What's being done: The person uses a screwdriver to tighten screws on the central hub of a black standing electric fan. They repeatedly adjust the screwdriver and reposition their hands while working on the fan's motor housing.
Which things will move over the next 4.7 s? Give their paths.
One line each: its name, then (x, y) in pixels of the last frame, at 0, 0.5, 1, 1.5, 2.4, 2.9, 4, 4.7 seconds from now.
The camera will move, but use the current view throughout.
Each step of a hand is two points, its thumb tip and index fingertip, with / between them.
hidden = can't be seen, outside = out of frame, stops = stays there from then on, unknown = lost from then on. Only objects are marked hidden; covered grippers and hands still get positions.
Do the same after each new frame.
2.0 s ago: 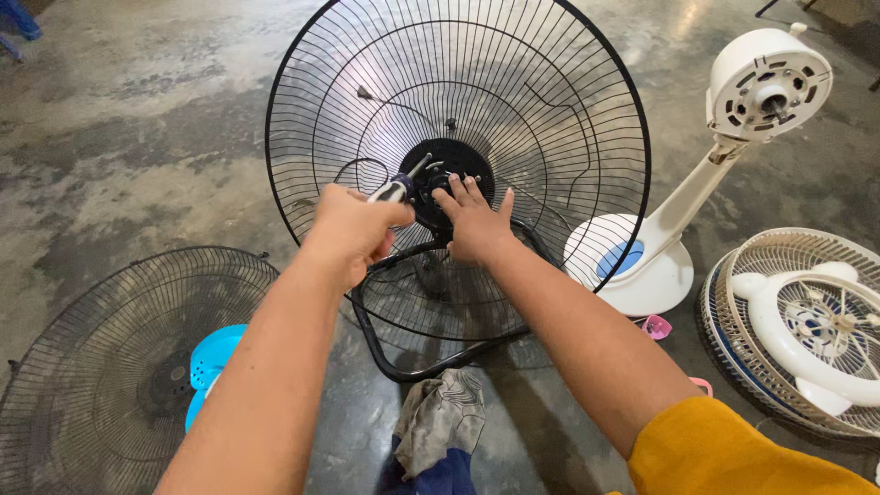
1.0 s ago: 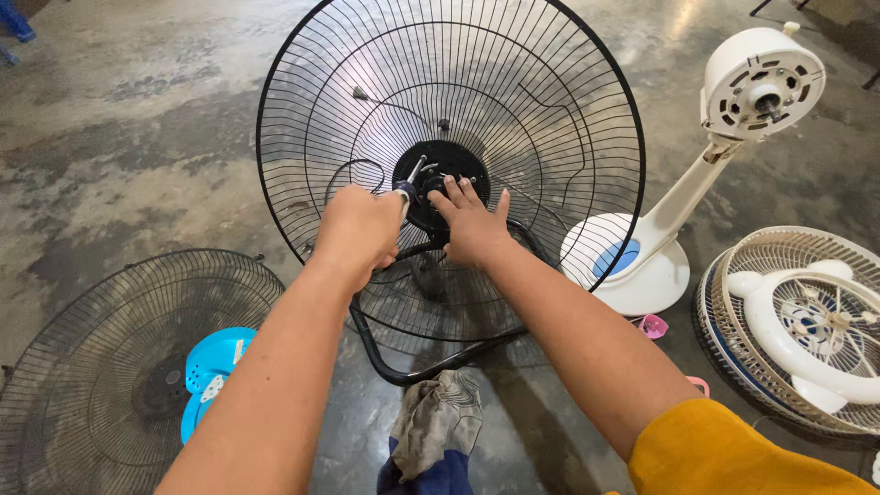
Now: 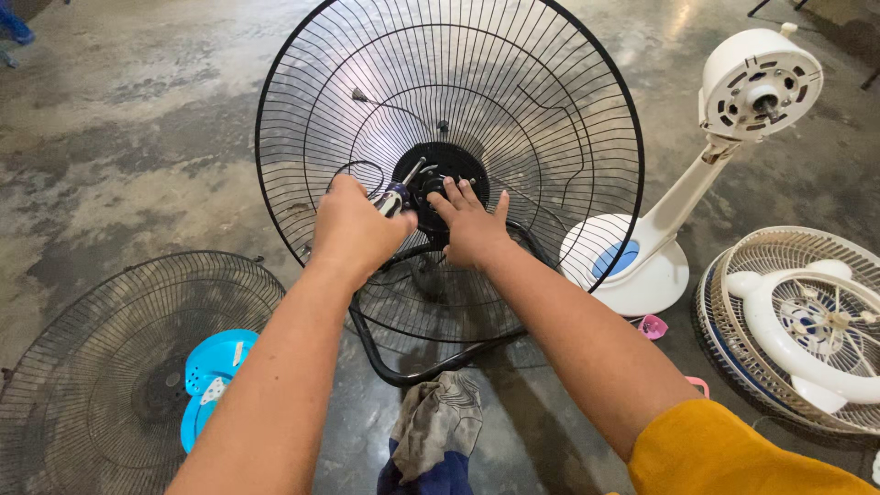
screwdriver with blue and white handle: (396, 193) (394, 192) (396, 194) (395, 194) (398, 192) (399, 192) (394, 189) (373, 189)
left hand: (409, 218)/(358, 195) (388, 205)/(360, 208) (388, 213)/(361, 198) (392, 225)/(355, 197) (385, 220)/(367, 200) (405, 211)/(371, 207) (380, 217)/(362, 197) (362, 219)/(345, 203)
right hand: (453, 253)/(431, 196) (452, 253)/(432, 195) (455, 253)/(432, 196) (454, 253)/(432, 197) (453, 252)/(433, 197) (453, 252)/(434, 196) (438, 162)/(439, 155) (437, 160)/(446, 155)

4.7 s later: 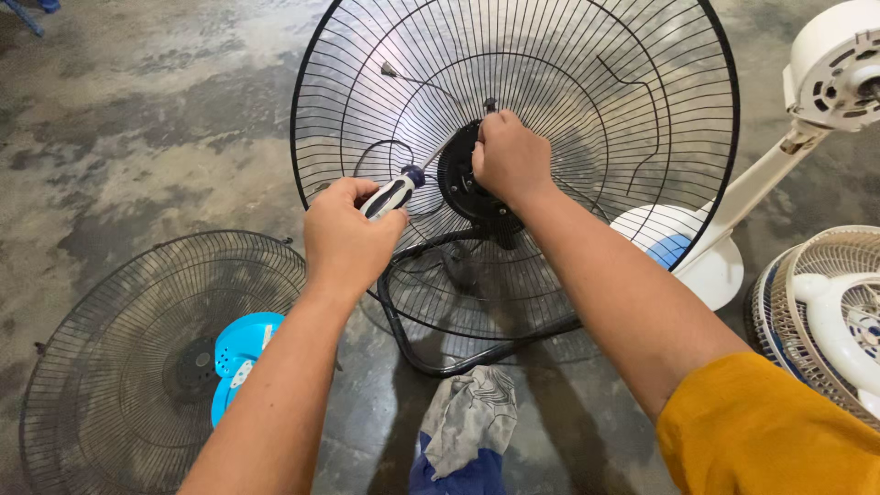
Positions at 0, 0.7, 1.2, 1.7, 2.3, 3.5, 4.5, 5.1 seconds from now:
screwdriver with blue and white handle: (410, 179) (483, 153) (667, 157) (753, 229) (713, 280) (736, 243) (455, 212) (469, 215)
left hand: (396, 212)/(378, 194) (474, 211)/(452, 176) (652, 213)/(629, 176) (740, 270)/(718, 240) (704, 312)/(681, 286) (721, 279)/(699, 246) (440, 247)/(426, 219) (450, 245)/(440, 213)
right hand: (477, 147)/(487, 141) (517, 187)/(523, 178) (668, 192)/(689, 195) (767, 257)/(762, 249) (718, 311)/(717, 308) (744, 267)/(740, 254) (537, 213)/(544, 163) (521, 234)/(517, 184)

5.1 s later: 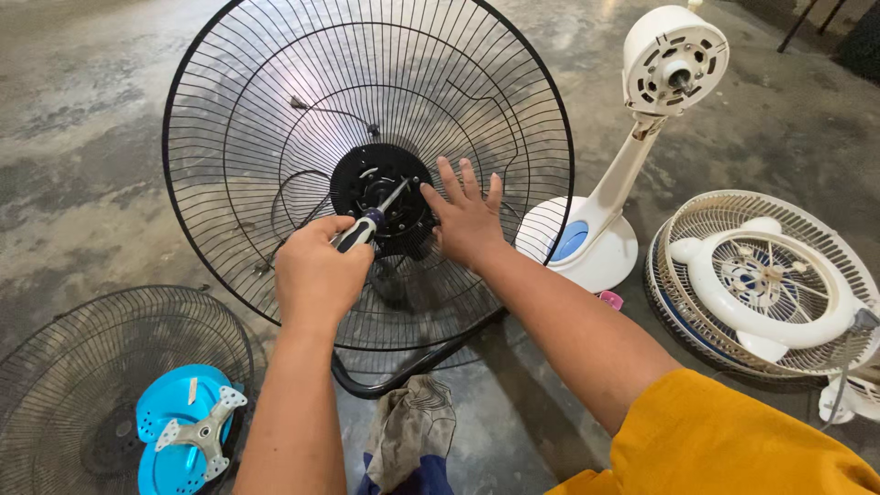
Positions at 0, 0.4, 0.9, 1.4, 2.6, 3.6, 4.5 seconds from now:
screwdriver with blue and white handle: (373, 219) (379, 220) (382, 219) (396, 215) stops
left hand: (359, 249)/(347, 222) (364, 249)/(354, 223) (372, 249)/(360, 223) (389, 249)/(371, 231) (397, 247)/(367, 231) (393, 224)/(360, 237) (400, 258)/(368, 235)
right hand: (436, 233)/(424, 188) (440, 234)/(424, 189) (456, 221)/(439, 178) (530, 148)/(584, 108) (558, 160)/(560, 139) (414, 239)/(396, 204) (450, 233)/(454, 184)

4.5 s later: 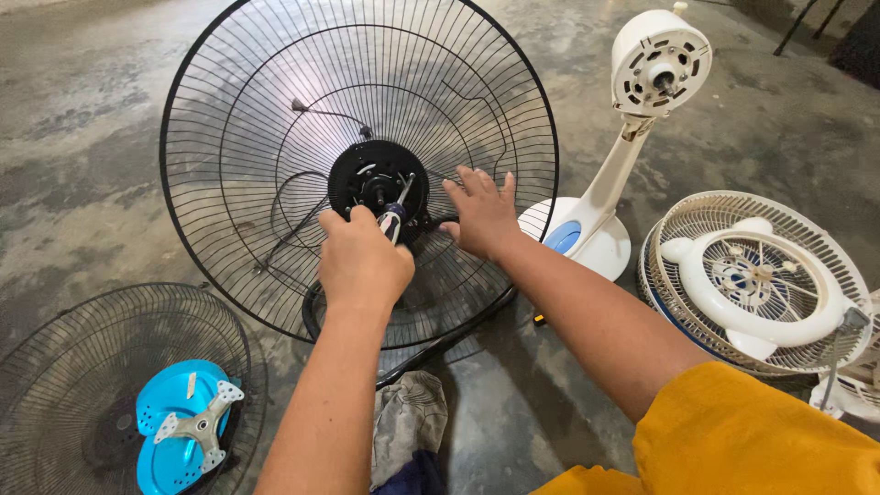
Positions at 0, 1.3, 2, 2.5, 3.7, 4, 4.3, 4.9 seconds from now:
left hand: (394, 251)/(364, 229) (397, 233)/(384, 260) (401, 234)/(387, 254) (395, 248)/(359, 231) (415, 254)/(357, 224) (396, 252)/(363, 229) (383, 237)/(373, 239) (381, 238)/(359, 232)
right hand: (445, 230)/(449, 182) (445, 238)/(441, 200) (446, 239)/(441, 203) (447, 236)/(442, 193) (442, 237)/(437, 183) stops

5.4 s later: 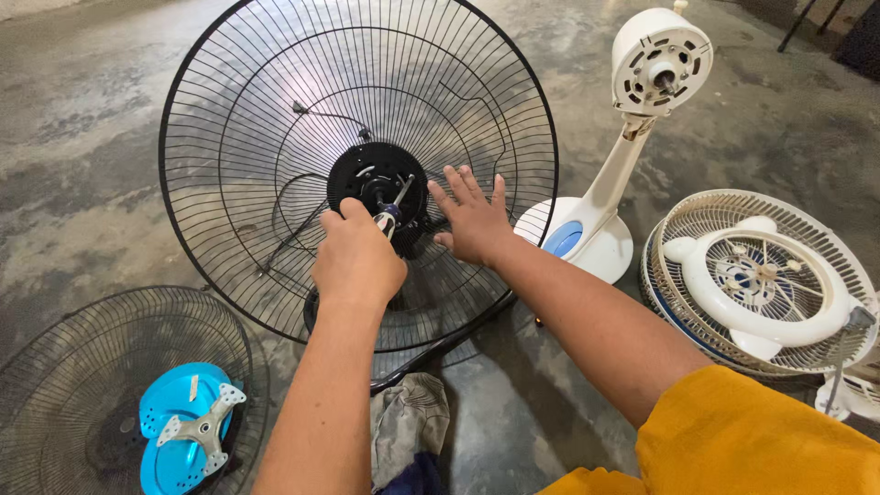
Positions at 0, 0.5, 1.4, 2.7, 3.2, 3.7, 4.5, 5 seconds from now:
screwdriver with blue and white handle: (390, 212) (396, 218) (400, 212) (398, 216) (395, 214) (393, 213) (381, 208) (372, 200)
left hand: (395, 263)/(351, 222) (404, 249)/(371, 243) (406, 242)/(361, 225) (431, 248)/(353, 209) (392, 229)/(360, 225) (397, 244)/(361, 229) (371, 225)/(355, 222) (366, 222)/(349, 220)
right hand: (438, 238)/(432, 184) (438, 241)/(432, 185) (442, 239)/(434, 186) (443, 241)/(433, 191) (441, 239)/(433, 191) (438, 203)/(433, 191) (419, 180)/(427, 178) (422, 179)/(427, 175)

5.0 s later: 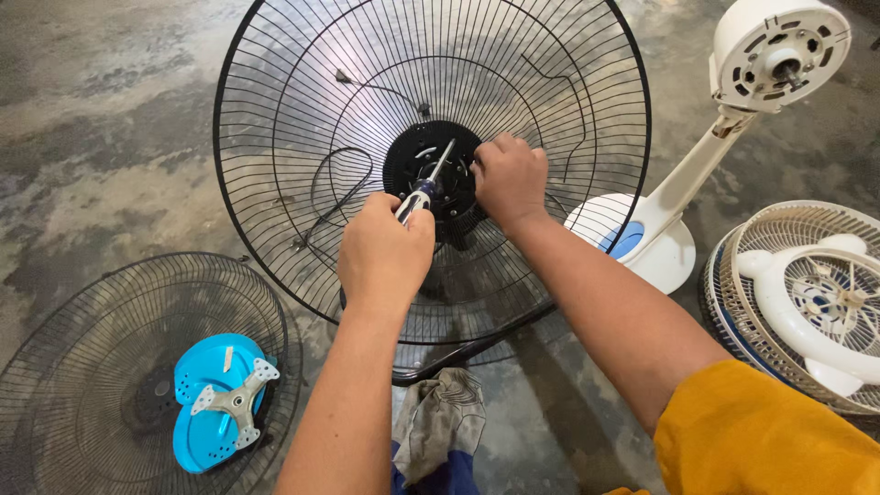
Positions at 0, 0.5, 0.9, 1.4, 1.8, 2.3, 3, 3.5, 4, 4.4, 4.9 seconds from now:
screwdriver with blue and white handle: (425, 190) (429, 190) (431, 196) (439, 213) (436, 214) (436, 214) (435, 214) (444, 212) (456, 202) (455, 217) (446, 209)
left hand: (417, 213)/(398, 209) (421, 215)/(400, 208) (424, 220)/(405, 212) (432, 231)/(417, 219) (432, 233)/(415, 222) (434, 234)/(417, 220) (428, 233)/(415, 230) (443, 253)/(405, 211) (472, 229)/(426, 212) (458, 235)/(434, 235) (460, 250)/(402, 216)
right hand: (474, 167)/(480, 162) (479, 173)/(475, 174) (486, 167)/(482, 145) (482, 202)/(476, 158) (487, 213)/(479, 168) (484, 216)/(478, 171) (485, 218)/(480, 171) (484, 217)/(477, 172) (486, 223)/(485, 177) (481, 237)/(485, 185) (481, 244)/(484, 192)

